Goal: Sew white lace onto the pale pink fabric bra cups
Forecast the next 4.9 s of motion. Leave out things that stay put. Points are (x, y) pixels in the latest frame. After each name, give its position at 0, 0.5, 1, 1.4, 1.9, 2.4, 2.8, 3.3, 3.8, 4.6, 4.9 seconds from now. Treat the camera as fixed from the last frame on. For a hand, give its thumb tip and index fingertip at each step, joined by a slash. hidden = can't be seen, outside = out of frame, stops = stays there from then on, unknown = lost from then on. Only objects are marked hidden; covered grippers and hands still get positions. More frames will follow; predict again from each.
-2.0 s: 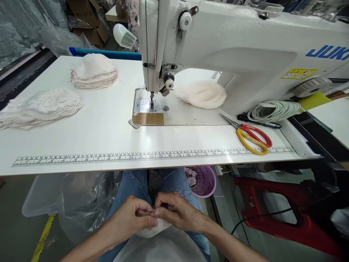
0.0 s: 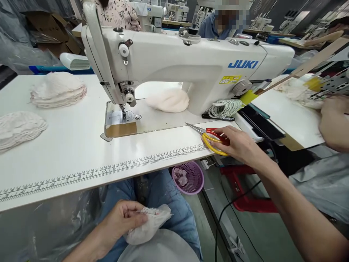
red and yellow scissors: (212, 138) (183, 225) (176, 223) (177, 219) (175, 219) (174, 220) (173, 221) (175, 217) (174, 222) stops
lace-covered pale pink bra cup: (147, 224) (145, 235) (142, 230) (142, 227) (141, 228) (143, 229) (143, 229) (143, 229) (143, 229) (144, 225) (144, 225)
left hand: (149, 216)/(150, 219) (147, 230)/(147, 237) (146, 223)/(146, 233) (146, 222)/(150, 224) (147, 222)/(149, 227) (149, 223)/(149, 232) (150, 223)/(149, 231) (148, 223)/(149, 227) (148, 225)/(146, 235) (148, 217)/(146, 232) (149, 216)/(145, 232)
right hand: (212, 140)/(214, 135) (182, 249)/(175, 210) (176, 246)/(171, 212) (177, 233)/(178, 213) (177, 236)/(177, 215) (173, 240)/(176, 216) (173, 243)/(173, 214) (171, 230)/(175, 213) (174, 243)/(175, 217) (171, 238)/(175, 214) (170, 237)/(175, 215)

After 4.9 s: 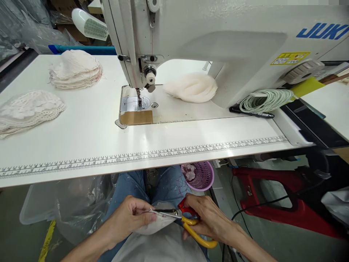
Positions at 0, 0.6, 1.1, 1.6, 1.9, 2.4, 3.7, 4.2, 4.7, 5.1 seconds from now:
red and yellow scissors: (184, 219) (184, 220) (191, 214) (229, 129) (233, 129) stops
lace-covered pale pink bra cup: (155, 221) (155, 224) (156, 225) (146, 235) (143, 237) (131, 243) (128, 232) (125, 236) (125, 234) (130, 225)
left hand: (161, 213)/(155, 226) (162, 221)/(158, 228) (161, 219)/(159, 225) (150, 229)/(151, 229) (150, 227)/(148, 227) (142, 233)/(137, 235) (130, 234)/(133, 238) (128, 237)/(127, 243) (127, 236)/(126, 241) (131, 225)/(129, 235)
right hand: (181, 236)/(187, 214) (181, 239)/(186, 215) (186, 230)/(193, 211) (230, 133)/(231, 129) (164, 223)/(167, 201) (138, 242)/(148, 230) (133, 227)/(143, 219) (130, 241)/(136, 228) (124, 238)/(134, 228) (126, 235)/(135, 225)

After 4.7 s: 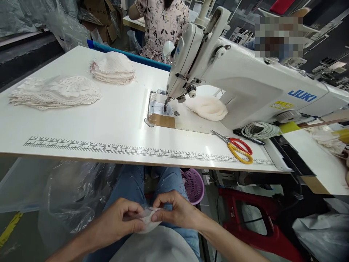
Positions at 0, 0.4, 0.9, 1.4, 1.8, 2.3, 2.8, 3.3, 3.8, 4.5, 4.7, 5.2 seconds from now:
lace-covered pale pink bra cup: (148, 220) (152, 214) (149, 212) (148, 212) (146, 213) (141, 221) (87, 131) (114, 62) stops
white lace piece: hidden hidden hidden hidden hidden hidden hidden hidden (47, 80) (54, 71) (35, 72) (83, 96)
white lace piece: hidden hidden hidden hidden hidden hidden hidden hidden hidden (87, 97) (84, 97) (85, 83)
left hand: (145, 225)/(142, 231) (149, 215)/(144, 225) (143, 213)/(139, 224) (139, 209)/(136, 220) (142, 213)/(136, 226) (133, 227)/(130, 227) (38, 107)/(84, 110) (107, 50)/(105, 47) (77, 89)/(85, 88) (42, 54)/(47, 62) (17, 53)/(13, 53) unknown
right hand: (150, 222)/(152, 218) (147, 222)/(152, 216) (143, 217)/(148, 214) (140, 222)/(145, 208) (138, 213)/(146, 215) (133, 211)/(144, 211) (103, 66)/(112, 83) (126, 46)/(130, 47) (100, 93)/(98, 84) (93, 86)/(98, 90) (94, 88)/(97, 89) (63, 27)/(89, 58)

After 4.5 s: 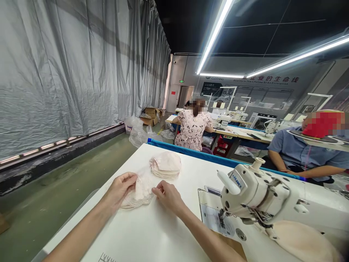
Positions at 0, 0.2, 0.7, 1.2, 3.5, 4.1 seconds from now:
white lace piece: (136, 180) (126, 180) (150, 208) (187, 253) (196, 245) (196, 245)
white lace piece: (143, 191) (140, 191) (161, 208) outside outside outside
left hand: (139, 176)/(137, 178) (126, 174)/(124, 173) unknown
right hand: (155, 190)/(158, 194) (154, 190)/(158, 194) (177, 198)/(178, 203) outside (281, 241)/(283, 244) (297, 251)/(299, 258)

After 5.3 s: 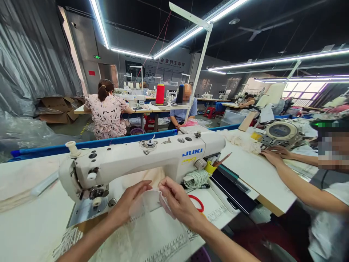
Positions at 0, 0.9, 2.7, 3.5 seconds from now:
sheer pale pink fabric piece: (150, 204) hidden outside (136, 216)
left hand: (145, 188)/(156, 185) outside outside (122, 221)/(135, 203)
right hand: (161, 186)/(162, 196) outside outside (145, 180)/(145, 183)

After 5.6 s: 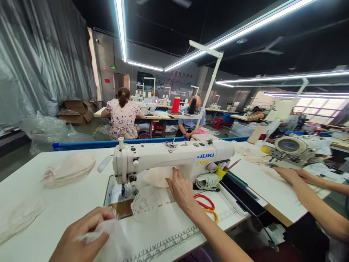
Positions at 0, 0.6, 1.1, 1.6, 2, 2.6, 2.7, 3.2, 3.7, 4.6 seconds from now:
white lace piece: (113, 214) (113, 214) (113, 214) (113, 214) (113, 214) (111, 224) (113, 226) (113, 229) (112, 224) (113, 228)
sheer pale pink fabric piece: (109, 240) outside outside (83, 253) (95, 241) (103, 235) (105, 237) (104, 235) (104, 227) (106, 231)
left hand: (116, 217)/(109, 226) outside outside (77, 238)/(81, 248) (81, 223)/(94, 231) (103, 208)/(116, 202) (113, 204)/(124, 198) (119, 200)/(115, 210) (115, 199)/(112, 207) (119, 202)/(115, 209)
right hand: (168, 179)/(171, 173) (109, 255)/outside (94, 261)/outside (111, 232)/(113, 242) (116, 238)/(117, 236) (129, 218)/(122, 218) (127, 217)/(122, 221) (125, 219)/(123, 224) (126, 218)/(124, 225) (129, 213)/(128, 218)

